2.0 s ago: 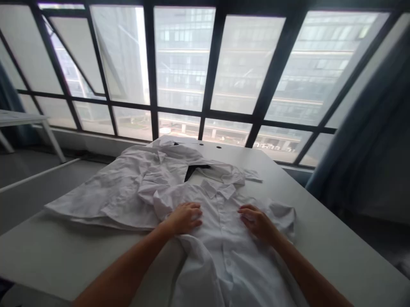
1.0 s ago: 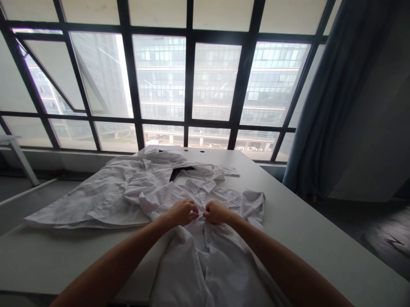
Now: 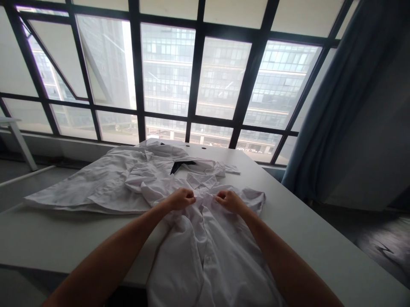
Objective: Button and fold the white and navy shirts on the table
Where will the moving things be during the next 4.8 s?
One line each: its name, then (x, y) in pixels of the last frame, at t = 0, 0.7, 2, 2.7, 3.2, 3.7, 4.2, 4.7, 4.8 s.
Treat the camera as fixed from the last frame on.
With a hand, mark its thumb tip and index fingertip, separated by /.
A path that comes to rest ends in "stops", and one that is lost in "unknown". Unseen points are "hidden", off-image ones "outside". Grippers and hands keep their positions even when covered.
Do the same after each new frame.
left hand: (196, 200)/(191, 204) (188, 208)/(190, 198) (185, 182)/(186, 180) (189, 200)/(192, 195) (185, 188)/(187, 185) (191, 182)/(194, 180) (191, 178)/(194, 175) (199, 195)/(199, 181) (202, 201)/(205, 192)
right hand: (216, 198)/(218, 202) (289, 186)/(304, 179) (218, 191)/(216, 190) (231, 195)/(226, 193) (228, 195)/(227, 195) (223, 188)/(223, 185) (212, 192)/(209, 191) (208, 197)/(204, 191) (207, 198)/(201, 190)

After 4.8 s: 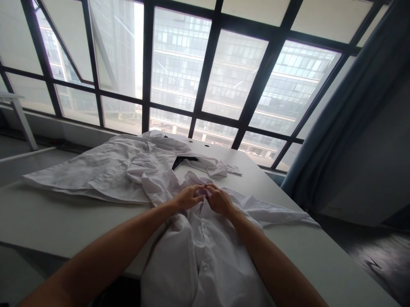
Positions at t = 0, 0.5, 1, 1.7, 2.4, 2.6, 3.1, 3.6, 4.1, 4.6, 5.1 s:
left hand: (202, 198)/(207, 189) (200, 191)/(201, 191) (200, 196)/(200, 198) (200, 195)/(200, 193) (200, 196)/(200, 195) (199, 196)/(201, 196) (201, 198)/(201, 198) (202, 198)/(202, 197) (202, 196)/(201, 195) (201, 196)/(201, 194) (189, 188)/(182, 181)
right hand: (207, 196)/(202, 187) (208, 194)/(204, 192) (209, 195)/(205, 195) (204, 198)/(202, 194) (201, 196)/(202, 196) (202, 196)/(202, 198) (203, 198)/(203, 198) (204, 197)/(204, 197) (205, 194)/(203, 195) (206, 197)/(206, 197) (225, 192)/(223, 181)

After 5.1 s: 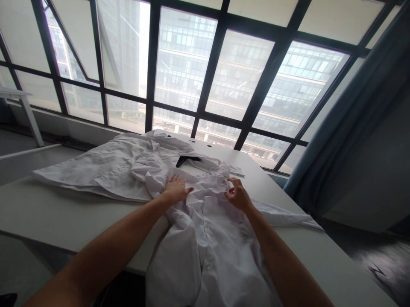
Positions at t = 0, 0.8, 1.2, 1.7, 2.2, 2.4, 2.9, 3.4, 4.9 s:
white button-up shirt: (205, 242) (147, 182) (129, 154) (141, 161) (139, 162) (141, 160) (140, 158) (141, 161) (135, 160)
left hand: (192, 188)/(185, 181) (133, 120)/(124, 126) (111, 94)/(87, 99) unknown
right hand: (227, 193)/(226, 182) (224, 188)/(226, 193) (198, 138)/(199, 142) (190, 165)/(195, 158) (208, 165)/(211, 162) (210, 162)/(212, 161) (218, 172)/(218, 171) (218, 196)/(215, 196) (211, 206)/(206, 202)

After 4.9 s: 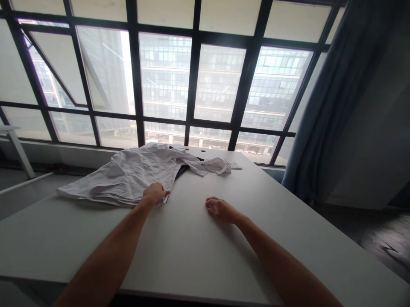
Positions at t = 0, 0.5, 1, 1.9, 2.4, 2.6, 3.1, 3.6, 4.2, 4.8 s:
white button-up shirt: (128, 177) (164, 188) (171, 213) (189, 221) (199, 239) (198, 242) (199, 245) (200, 244) (199, 247) (200, 207)
left hand: (168, 191)/(163, 193) (195, 189)/(187, 195) (171, 192)/(167, 195) unknown
right hand: (209, 210)/(204, 207) (209, 208)/(204, 199) (205, 212)/(198, 207) (221, 210)/(217, 203) (231, 196)/(225, 192) (225, 201)/(217, 195) (244, 199)/(249, 197) (276, 189)/(283, 186) (238, 203)/(239, 201) (239, 162)/(240, 162)

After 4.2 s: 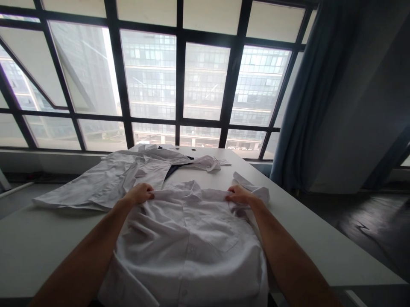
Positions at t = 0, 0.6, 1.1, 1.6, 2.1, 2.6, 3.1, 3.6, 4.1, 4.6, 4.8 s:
white button-up shirt: (188, 243) (190, 207) (193, 217) (187, 224) (188, 217) (187, 211) (188, 209) (188, 209) (188, 213) stops
left hand: (153, 196)/(154, 193) (156, 156)/(154, 152) (137, 178)/(131, 173) (89, 157)/(82, 157) (161, 172)/(159, 172) (175, 172)/(169, 174) (174, 169)/(174, 170) (176, 171)/(174, 171) (179, 176)/(177, 177) (178, 179)/(178, 181) (179, 177)/(181, 179)
right hand: (226, 198)/(227, 196) (226, 158)/(228, 158) unknown

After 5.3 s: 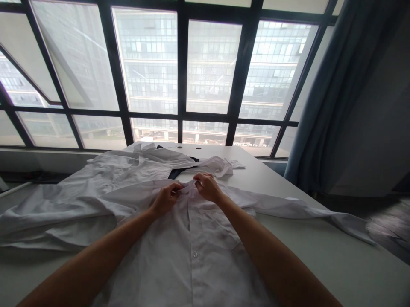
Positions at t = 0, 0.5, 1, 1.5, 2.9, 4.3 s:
left hand: (182, 191)/(182, 190) (178, 185)/(175, 184) (178, 203)/(184, 188) (175, 196)/(184, 182) (176, 176)/(175, 182) (178, 185)/(178, 187)
right hand: (197, 183)/(192, 181) (198, 180)/(197, 183) (198, 175)/(200, 179) (197, 175)/(197, 178) (200, 180)/(200, 177) (197, 182)/(196, 184)

